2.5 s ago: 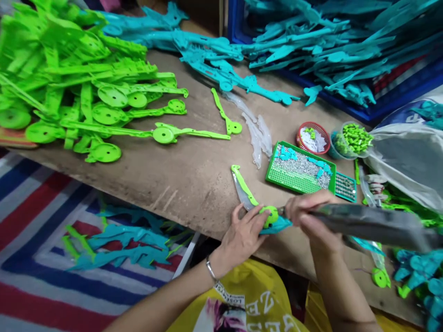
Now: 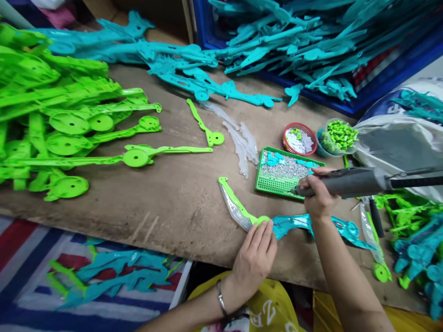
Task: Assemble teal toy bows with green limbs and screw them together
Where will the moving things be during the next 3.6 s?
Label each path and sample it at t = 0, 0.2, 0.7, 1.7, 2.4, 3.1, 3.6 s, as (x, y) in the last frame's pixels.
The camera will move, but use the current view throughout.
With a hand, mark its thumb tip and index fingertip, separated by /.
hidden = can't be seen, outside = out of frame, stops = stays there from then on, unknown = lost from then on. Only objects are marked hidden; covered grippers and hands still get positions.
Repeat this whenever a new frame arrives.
grey electric screwdriver: (346, 184) (342, 184) (347, 181) (228, 156) (396, 182) (362, 175) (362, 175)
teal toy bow body: (308, 223) (307, 222) (309, 224) (312, 222) (312, 229) (270, 216) (269, 216)
thin red and blue wire: hidden hidden hidden hidden (338, 256) (314, 239) (319, 241)
left hand: (270, 245)/(275, 234) (271, 244)/(276, 235) (272, 244)/(276, 236) (273, 247)/(274, 240) (258, 240)/(266, 236) (219, 235)/(231, 227) (216, 236)/(232, 226)
right hand: (311, 175)/(316, 171) (306, 177)/(311, 173) (309, 175)/(313, 171) (196, 176)/(206, 176) (367, 197)/(378, 180) (364, 263)/(352, 248) (362, 260)/(356, 257)

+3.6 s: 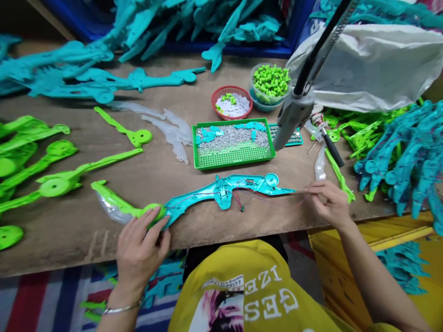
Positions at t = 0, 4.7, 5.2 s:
thin red and blue wire: (270, 194) (251, 220) (251, 220)
right hand: (311, 194)/(304, 194) (356, 144)/(349, 147) (414, 101)/(414, 104)

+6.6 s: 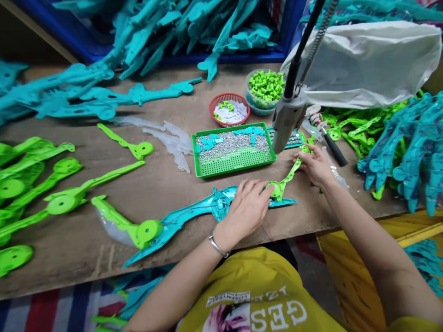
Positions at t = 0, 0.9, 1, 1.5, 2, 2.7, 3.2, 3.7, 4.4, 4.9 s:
teal toy bow body: (220, 204) (207, 205) (219, 201) (187, 216) (198, 213) stops
green bow limb half: (289, 175) (282, 183) (282, 183) (282, 183) (282, 183) (282, 183) (282, 183) (282, 183) (277, 193) (276, 195)
thin red and blue wire: (257, 225) (257, 225) (257, 225) (248, 225) (236, 202) (238, 182) (243, 178) (247, 178) (245, 176) (235, 180)
left hand: (268, 199)/(274, 189) (245, 201)/(252, 184) (232, 209)/(234, 185) (237, 232)/(224, 193) (256, 250)/(254, 240) (268, 219)/(264, 207) (275, 215)/(276, 218) (277, 210)/(281, 214) (283, 220)/(272, 197) (273, 228)/(266, 205)
right hand: (298, 153)/(303, 146) (292, 184)/(290, 185) (287, 200)/(282, 202) (261, 250)/(264, 242) (252, 222)/(254, 208) (270, 225)/(272, 217) (278, 216)/(274, 211) (280, 206)/(273, 190) (278, 190)/(274, 182) (272, 199)/(265, 191)

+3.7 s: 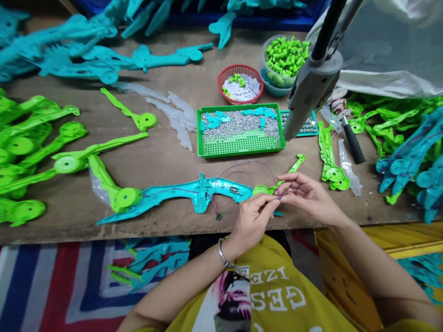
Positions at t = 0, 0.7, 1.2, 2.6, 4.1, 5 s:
green bow limb half: (289, 172) (280, 183) (278, 186) (277, 186) (282, 181) (285, 179)
thin red and blue wire: (251, 163) (249, 161) (237, 165) stops
left hand: (279, 201)/(282, 206) (283, 211)/(275, 187) (272, 219)/(267, 195) (274, 222)/(272, 194) (274, 227)/(274, 203) (274, 228)/(273, 200)
right hand: (282, 198)/(277, 180) (282, 181)/(279, 171) (275, 189)/(268, 180) (279, 194)/(276, 195) (289, 180)/(292, 178) (293, 179)/(290, 178)

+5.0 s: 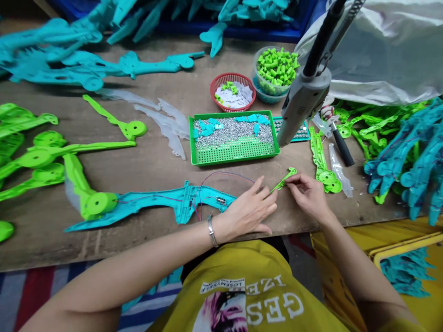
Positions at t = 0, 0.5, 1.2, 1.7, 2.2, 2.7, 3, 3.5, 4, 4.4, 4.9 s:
green bow limb half: (280, 184) (279, 184) (280, 184) (279, 184) (280, 184) (281, 183) (281, 183) (273, 194) (276, 191) (270, 196) (264, 197)
thin red and blue wire: (232, 173) (231, 173) (231, 173) (230, 173) (229, 174) (228, 172) (226, 173) (215, 173) (221, 176) (213, 188) (208, 186)
left hand: (271, 235)/(269, 206) (271, 235)/(268, 207) (271, 234)/(268, 206) (271, 234)/(269, 206) (270, 234)/(269, 206) (269, 234)/(266, 207) (269, 234)/(266, 206) (264, 196)/(267, 185) (266, 195)/(264, 196) (257, 212)/(259, 209) (254, 205)/(254, 207)
right hand: (289, 184)/(286, 183) (288, 182)/(286, 178) (288, 182)/(287, 180) (287, 182)/(288, 182) (288, 182)/(287, 181) (288, 192)/(279, 187) (293, 186)/(286, 181) (283, 199)/(277, 196) (272, 198)/(270, 195) (273, 197)/(266, 193) (266, 195)/(264, 195)

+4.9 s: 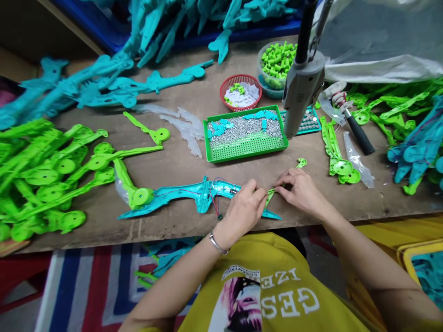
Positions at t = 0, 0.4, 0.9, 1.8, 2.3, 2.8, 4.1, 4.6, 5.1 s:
green bow limb half: (275, 189) (276, 188) (272, 192) (276, 190) (285, 180) (286, 180) (287, 181) (281, 182) (272, 190)
translucent limb insert: (331, 109) (331, 109) (331, 109) (331, 109) (331, 109) (331, 109) (331, 109) (331, 109) (339, 119)
thin red and blue wire: (222, 180) (224, 179) (223, 185) (215, 194) hidden hidden hidden hidden hidden
left hand: (265, 196)/(265, 198) (262, 193)/(263, 196) (258, 209)/(261, 205) (246, 196)/(245, 203) (241, 197)/(239, 202) (234, 193)/(237, 198) (243, 206)/(241, 200) (232, 194)/(234, 198) (234, 196)/(235, 198)
right hand: (277, 187)/(275, 187) (278, 187)/(276, 187) (277, 187)/(276, 188) (276, 187)/(273, 187) (259, 202)/(251, 201) (256, 202)/(245, 199) (253, 203)/(244, 200) (252, 204)/(241, 201) (326, 110)/(326, 109)

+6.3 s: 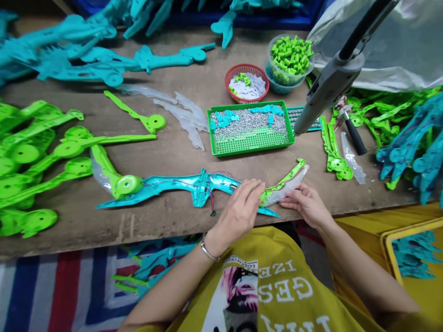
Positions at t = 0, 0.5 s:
left hand: (258, 201)/(266, 186) (271, 203)/(278, 193)
right hand: (284, 192)/(289, 190) (289, 175)/(294, 183)

